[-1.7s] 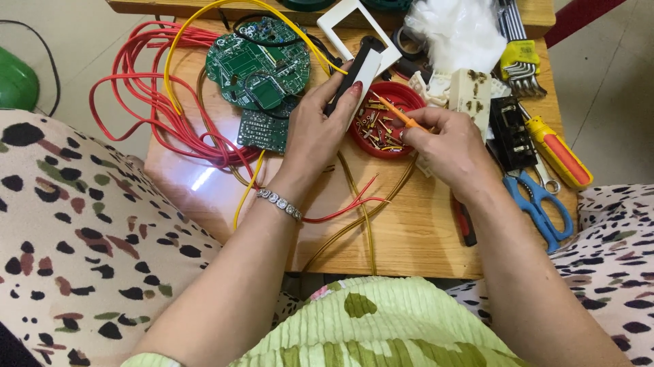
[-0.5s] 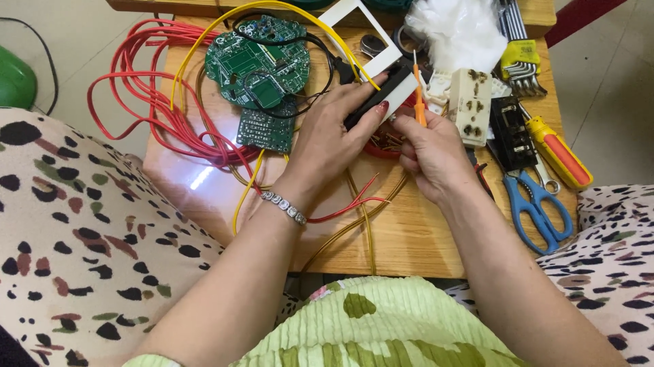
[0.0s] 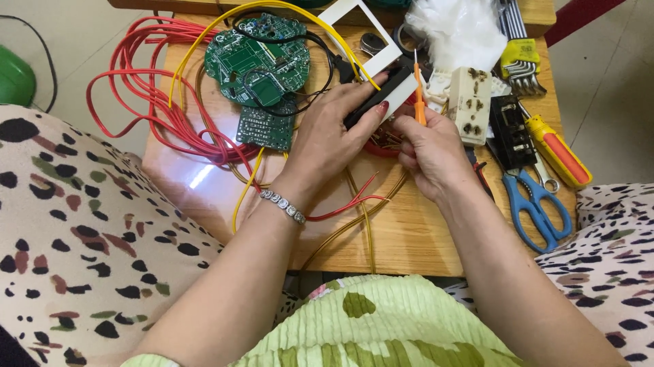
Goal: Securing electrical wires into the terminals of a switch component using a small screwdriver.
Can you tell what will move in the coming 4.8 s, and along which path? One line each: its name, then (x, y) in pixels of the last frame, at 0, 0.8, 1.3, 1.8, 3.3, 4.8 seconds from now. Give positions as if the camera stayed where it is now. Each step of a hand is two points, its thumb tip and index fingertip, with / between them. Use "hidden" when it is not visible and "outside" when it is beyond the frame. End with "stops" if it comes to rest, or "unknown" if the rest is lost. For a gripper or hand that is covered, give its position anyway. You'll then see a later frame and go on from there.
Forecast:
small orange screwdriver: (420, 103) (419, 104) (392, 94) (374, 116) (382, 126) (374, 129)
black socket base with brass terminals: (379, 94) (353, 75) (318, 53) (320, 56) (352, 56) (357, 59)
white socket cover: (396, 97) (371, 74) (337, 64) (340, 67) (355, 81) (360, 83)
yellow wire: (255, 3) (219, 4) (208, 2) (212, 0) (211, 6) outside
left hand: (382, 112)/(385, 78) (361, 88)/(360, 63) (302, 69)/(313, 55) (301, 62)/(327, 70) (326, 77)/(342, 92) (336, 84)/(337, 94)
right hand: (391, 123)/(397, 117) (398, 116)/(397, 110) (398, 107)/(375, 105) (377, 130)/(368, 113) (381, 138)/(369, 117) (377, 144)/(367, 121)

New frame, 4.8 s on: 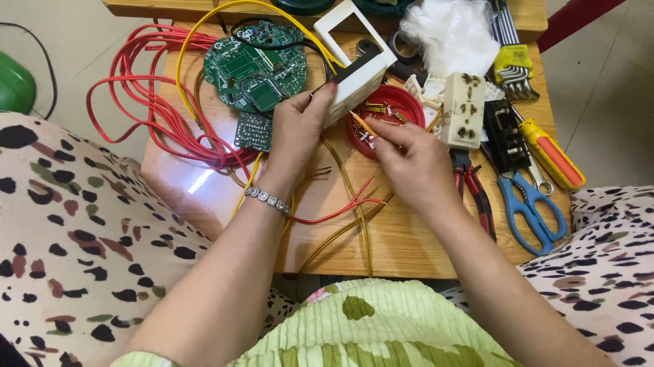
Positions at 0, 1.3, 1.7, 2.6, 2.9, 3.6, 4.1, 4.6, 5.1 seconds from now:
small orange screwdriver: (372, 133) (386, 141) (377, 130) (378, 127) (389, 140) (382, 130) stops
black socket base with brass terminals: (355, 64) (348, 52) (352, 61) stops
white socket cover: (358, 88) (355, 73) (359, 79) (359, 79) (359, 76) stops
yellow wire: (225, 6) (201, 9) (215, 5) (216, 5) (215, 6) (212, 5) (219, 2) outside (216, 2)
left hand: (334, 88)/(335, 98) (335, 80)/(332, 76) (337, 87)/(337, 86) (338, 87)/(337, 83) (336, 85)/(335, 81) stops
right hand: (375, 147)/(365, 125) (384, 127)/(383, 127) (381, 134)/(376, 122) (382, 139)/(374, 120) (385, 132)/(375, 126) (381, 142)/(377, 121) (385, 133)/(381, 125) (390, 137)/(380, 119) (388, 129)/(379, 117)

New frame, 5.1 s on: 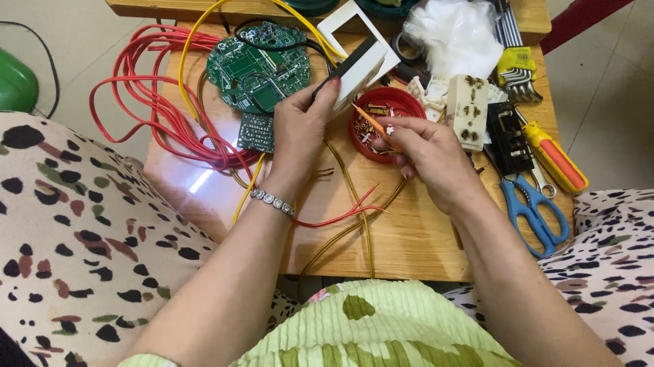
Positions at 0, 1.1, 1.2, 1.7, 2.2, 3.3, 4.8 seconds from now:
black socket base with brass terminals: (352, 60) (353, 63) (352, 64) (354, 63) (354, 65) (352, 60) (369, 80)
white socket cover: (360, 75) (363, 75) (363, 76) (363, 75) (364, 78) (363, 72) (385, 88)
yellow wire: (220, 4) (215, 7) (216, 6) (217, 6) (224, 4) (214, 8) (245, 8)
left hand: (337, 86)/(335, 82) (342, 86)/(339, 79) (341, 87)/(339, 79) (344, 87)/(341, 81) (341, 88)/(339, 82) (339, 86)/(336, 80) (369, 104)/(361, 87)
right hand: (391, 131)/(381, 118) (382, 143)/(381, 120) (390, 132)/(381, 118) (387, 131)/(377, 126) (394, 136)/(384, 119) stops

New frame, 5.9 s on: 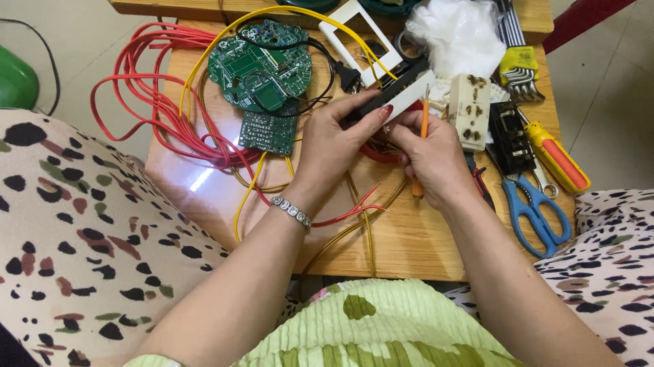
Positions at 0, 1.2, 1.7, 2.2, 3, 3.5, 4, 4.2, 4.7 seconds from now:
small orange screwdriver: (423, 138) (420, 145) (475, 104) (514, 99) (418, 126) (388, 116) (379, 117) (379, 115) (383, 133)
black socket base with brass terminals: (393, 87) (396, 73) (347, 73) (344, 71) (346, 69) (350, 77) (343, 89) (336, 83) (336, 90)
white socket cover: (406, 98) (406, 98) (445, 74) (483, 90) (489, 97) stops
yellow wire: (268, 10) (257, 8) (240, 9) (240, 11) (228, 16) (230, 17) (231, 21) (230, 22) (228, 16)
left hand: (389, 118)/(382, 95) (368, 93)/(370, 83) (308, 79)/(336, 77) (309, 81)/(322, 73) (300, 65)/(325, 64) (322, 82)/(325, 68) (349, 103)/(328, 65) (344, 102)/(326, 63) (345, 108)/(331, 69)
right hand: (391, 133)/(391, 131) (401, 102)/(394, 111) (439, 90)/(454, 85) (472, 88)/(500, 106) (404, 131)/(401, 102) (388, 128)/(380, 99) (385, 131)/(372, 104) (392, 124)/(374, 107) (387, 127)/(368, 110)

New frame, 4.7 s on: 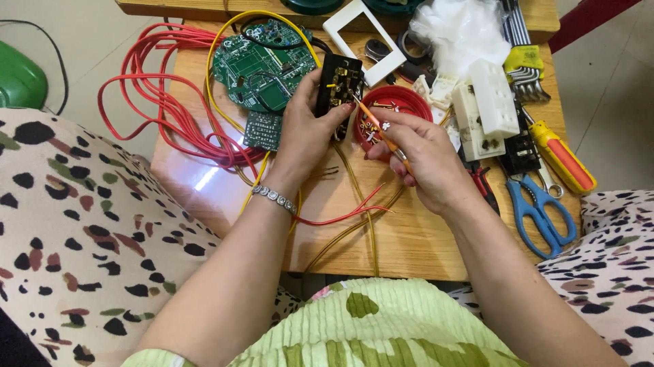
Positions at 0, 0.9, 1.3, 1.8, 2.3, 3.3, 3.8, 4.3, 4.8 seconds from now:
small orange screwdriver: (385, 135) (386, 131) (387, 127) (386, 122) stops
right hand: (390, 128)/(370, 112) (392, 131)/(377, 113) (386, 138)/(378, 114) (385, 135)/(384, 121) (399, 126)/(388, 115) (396, 128)/(384, 119) (398, 124)/(383, 119) (402, 125)/(387, 117) (399, 123)/(383, 120)

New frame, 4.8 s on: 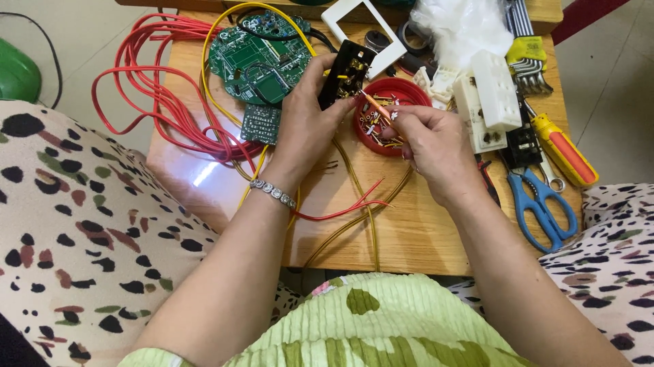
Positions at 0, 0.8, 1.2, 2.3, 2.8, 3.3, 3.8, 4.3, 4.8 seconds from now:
small orange screwdriver: (387, 115) (392, 113) (392, 117) (387, 116) (389, 125) (389, 122) (392, 107) (399, 106) (414, 94)
right hand: (400, 117)/(384, 114) (405, 116)/(391, 108) (401, 116)/(387, 108) (399, 118)/(383, 120) (398, 121)/(388, 119) (403, 116)/(387, 114) (405, 112)/(394, 110) (412, 109)/(399, 110) (404, 105)/(404, 116)

